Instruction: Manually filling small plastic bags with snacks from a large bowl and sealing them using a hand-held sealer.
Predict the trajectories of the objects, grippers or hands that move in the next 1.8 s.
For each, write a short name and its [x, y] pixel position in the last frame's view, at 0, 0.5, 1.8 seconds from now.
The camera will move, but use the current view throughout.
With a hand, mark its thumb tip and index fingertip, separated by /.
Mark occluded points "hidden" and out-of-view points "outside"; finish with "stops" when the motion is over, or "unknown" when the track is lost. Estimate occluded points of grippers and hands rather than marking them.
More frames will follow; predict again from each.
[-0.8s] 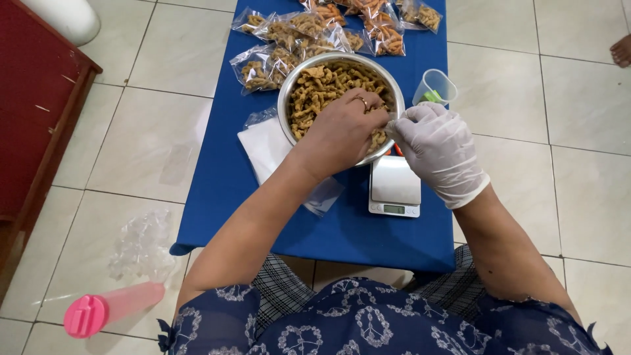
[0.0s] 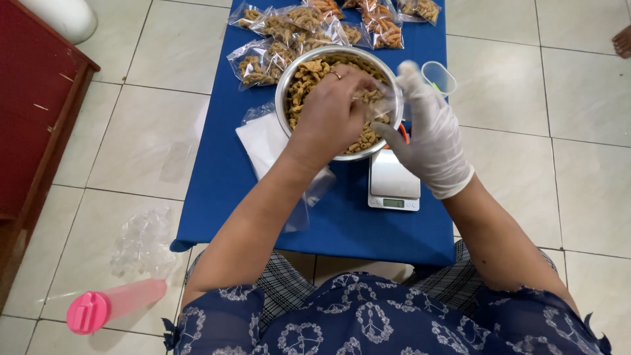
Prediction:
small clear plastic bag: [383, 103] [356, 89] [318, 77]
stack of empty plastic bags: [266, 145] [266, 145] [284, 171]
left hand: [355, 106]/[372, 90] [323, 83]/[345, 68] [296, 60]/[306, 53]
right hand: [377, 122]/[403, 73] [366, 134]/[367, 116] [291, 183]/[285, 157]

